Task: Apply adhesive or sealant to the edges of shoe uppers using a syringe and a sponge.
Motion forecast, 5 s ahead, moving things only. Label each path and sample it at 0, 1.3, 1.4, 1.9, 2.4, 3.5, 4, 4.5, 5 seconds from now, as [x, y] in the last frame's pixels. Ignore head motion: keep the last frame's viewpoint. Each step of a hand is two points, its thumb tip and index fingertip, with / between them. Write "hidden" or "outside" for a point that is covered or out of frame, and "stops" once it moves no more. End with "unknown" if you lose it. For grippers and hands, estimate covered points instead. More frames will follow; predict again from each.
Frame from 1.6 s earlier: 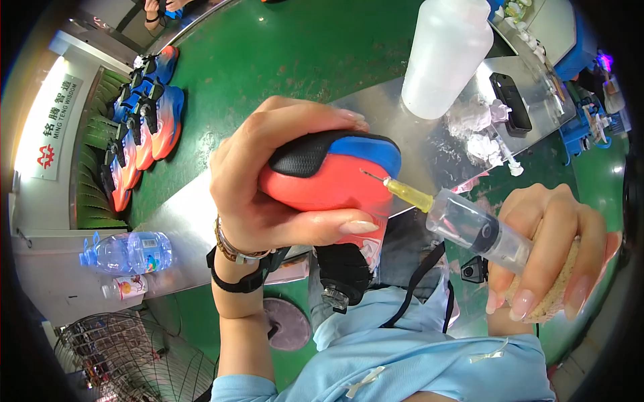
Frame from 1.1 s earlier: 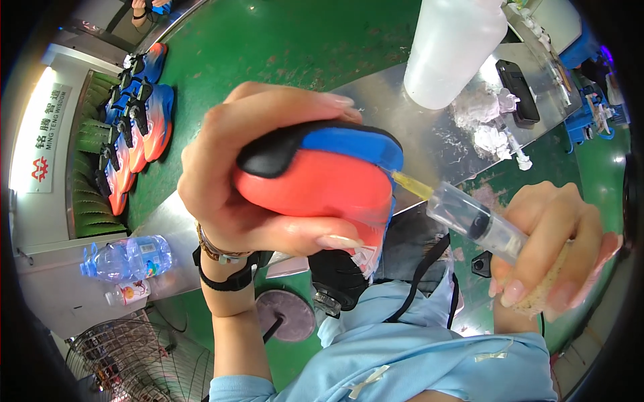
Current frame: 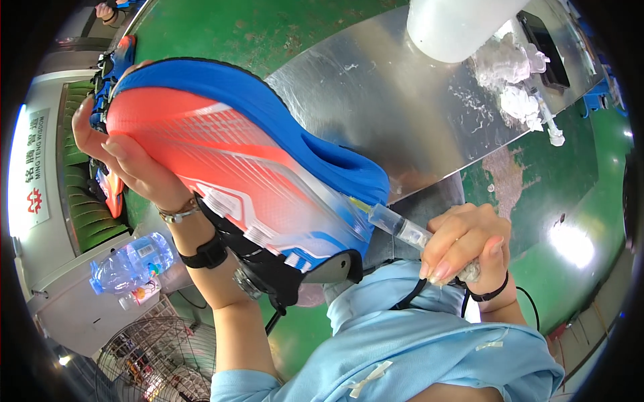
coral and blue sneaker: [257, 181] [284, 186] [293, 194] [311, 207] [318, 213] [361, 165] [357, 146] [323, 109] [141, 103]
clear syringe with tan sponge: [408, 231] [387, 185] [380, 193] [385, 237] [438, 299] [505, 263] [490, 260] [547, 239] [560, 149]
left hand: [106, 141]/[91, 97] [234, 258]/[230, 242] [266, 273]/[254, 249] [316, 292]/[319, 262] [348, 288]/[373, 234] [419, 186]/[436, 140] [420, 150]/[440, 144] [387, 115]/[406, 110] [149, 134]/[157, 133]
right hand: [499, 242]/[438, 274] [465, 178]/[402, 203] [459, 184]/[396, 209] [468, 221]/[401, 248] [537, 319]/[467, 336] [567, 338]/[511, 334] [542, 336]/[488, 319] [563, 336]/[522, 312] [582, 176]/[567, 145]

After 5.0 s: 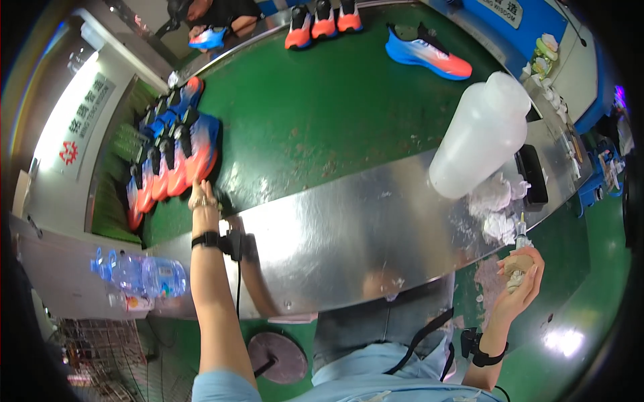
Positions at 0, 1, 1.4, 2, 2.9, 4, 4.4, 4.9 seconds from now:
coral and blue sneaker: [201, 146] [192, 155] stops
coral and blue sneaker: [428, 54] [463, 50] [426, 117] [349, 268] [341, 336] [358, 305] [408, 325] [398, 330]
clear syringe with tan sponge: [522, 251] [517, 246] [523, 260] [494, 243] [500, 252] [451, 347] [443, 307] [404, 297]
left hand: [200, 177]/[205, 179] [422, 42]/[422, 42] [362, 120]/[347, 100] [311, 198]/[314, 166] [268, 232]/[262, 207] [348, 367]/[356, 266] [306, 289]/[291, 215] [276, 240]/[270, 191]
right hand: [539, 266]/[528, 247] [532, 256]/[511, 237] [513, 286]/[521, 258] [483, 252]/[495, 232] [494, 259]/[499, 239] [575, 364]/[528, 376] [503, 301]/[458, 306] [456, 290]/[415, 291]

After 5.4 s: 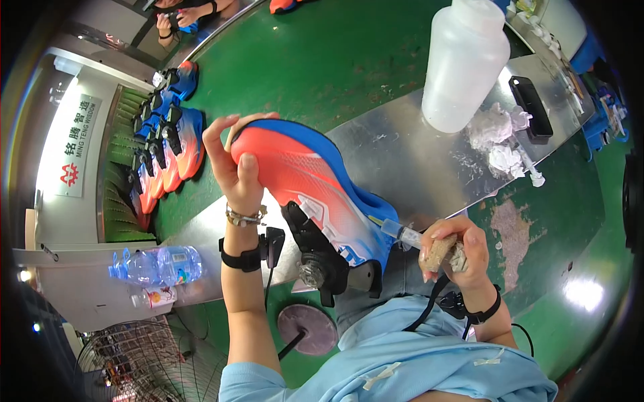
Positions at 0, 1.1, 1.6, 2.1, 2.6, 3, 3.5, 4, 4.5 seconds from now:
coral and blue sneaker: [314, 206] [308, 207] [336, 235] [345, 243] [365, 232] [370, 215] [374, 190] [373, 179] [362, 173]
clear syringe with tan sponge: [411, 237] [401, 219] [393, 230] [406, 255] [462, 281] [475, 275] [471, 252] [459, 253] [493, 243]
left hand: [241, 156]/[236, 113] [233, 209]/[227, 199] [315, 297]/[325, 288] [345, 301]/[358, 272] [403, 273]/[419, 234] [418, 247]/[438, 209] [430, 200]/[444, 181] [431, 183]/[443, 177] [419, 183]/[429, 177]
right hand: [473, 229]/[435, 235] [445, 222]/[420, 216] [445, 223]/[419, 224] [459, 246]/[423, 247] [529, 294]/[478, 292] [516, 315]/[501, 296] [513, 309]/[475, 285] [475, 313]/[448, 290] [478, 320]/[472, 288]

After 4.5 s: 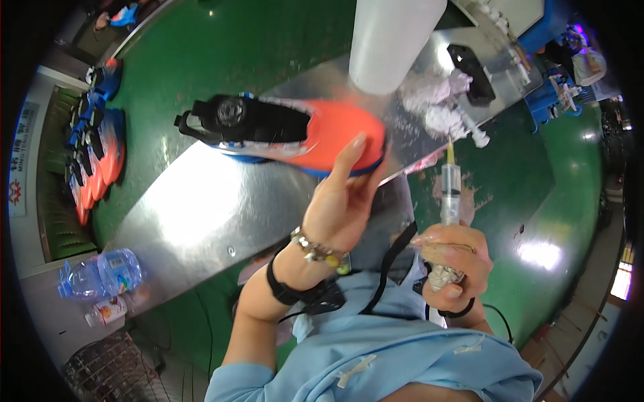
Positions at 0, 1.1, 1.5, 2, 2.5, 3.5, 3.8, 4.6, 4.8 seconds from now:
coral and blue sneaker: [287, 134] [121, 117] stops
coral and blue sneaker: hidden outside outside outside [229, 240] [166, 239] [163, 242] [199, 193] [203, 201]
clear syringe with tan sponge: [451, 201] [445, 144] [456, 131] [437, 144] [444, 129] [392, 234] [377, 241] [284, 188] [294, 205]
left hand: [355, 143]/[366, 137] outside [399, 1]/outside outside [215, 300]/[220, 290] [237, 278]/[167, 142] [250, 291]/[173, 141] [109, 168]/[122, 108] [106, 148]/[117, 113]
right hand: [446, 291]/[432, 255] [456, 145]/[438, 135] [470, 141]/[448, 128] [437, 146]/[429, 135] [453, 137]/[442, 125] unknown

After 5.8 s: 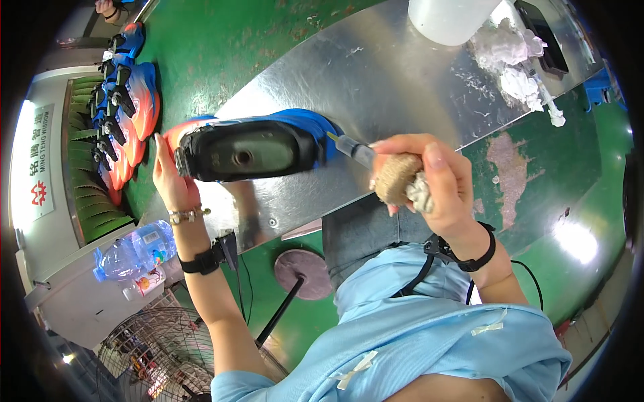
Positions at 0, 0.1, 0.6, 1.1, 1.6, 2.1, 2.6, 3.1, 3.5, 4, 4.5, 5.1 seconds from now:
coral and blue sneaker: [252, 147] [251, 152] [273, 189] [288, 196] [294, 187] [301, 152] [296, 121] [285, 120] [281, 109] [149, 97] stops
clear syringe with tan sponge: [364, 156] [352, 152] [332, 173] [349, 211] [435, 264] [469, 239] [441, 227] [433, 230] [496, 230] [519, 142] [525, 104] [526, 82]
left hand: [158, 144]/[172, 135] [162, 169]/[172, 162] [257, 262]/[274, 254] [302, 274]/[311, 238] [337, 247]/[368, 185] [360, 191]/[391, 119] [361, 123]/[388, 107] [352, 117]/[386, 109] [356, 114]/[384, 108] [146, 118]/[160, 113] [248, 6]/[261, 9] outside
right hand: [429, 146]/[378, 152] [414, 145]/[366, 148] [391, 159]/[369, 129] [409, 189]/[383, 144] [559, 320]/[559, 191] [549, 345]/[551, 263] [492, 359]/[450, 305] [470, 334]/[421, 296] [510, 356]/[482, 305] [552, 196]/[525, 159] [554, 121]/[525, 97] [562, 125]/[535, 109]

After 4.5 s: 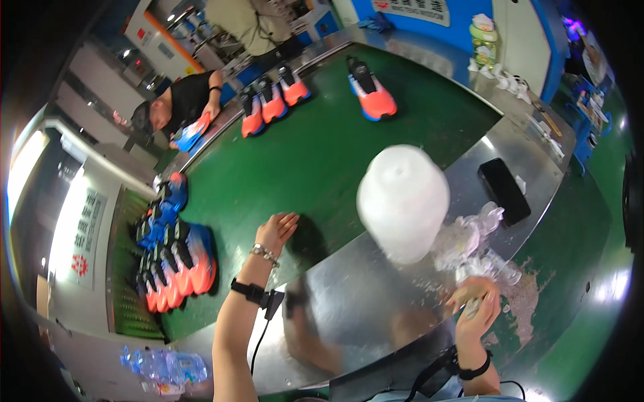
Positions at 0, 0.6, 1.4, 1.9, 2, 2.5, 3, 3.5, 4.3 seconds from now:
coral and blue sneaker: [370, 90] [372, 90] [291, 357] [261, 390] outside outside outside [265, 368] [280, 343]
clear syringe with tan sponge: [469, 291] [468, 275] [468, 288] [468, 298] [463, 322] outside [387, 397] [351, 376] [357, 368]
left hand: [277, 214]/[287, 214] [372, 103]/[372, 116] outside/[277, 396] [226, 371]/[207, 352] [246, 385]/[212, 354] outside/[256, 360] outside/[254, 342] [248, 374]/[220, 294] [203, 309]/[217, 272]
right hand: [494, 294]/[472, 283] [494, 301]/[472, 297] [483, 298]/[470, 282] [497, 295]/[479, 280] [503, 322]/[476, 305] outside outside [425, 401]/outside [422, 362]/[382, 381]

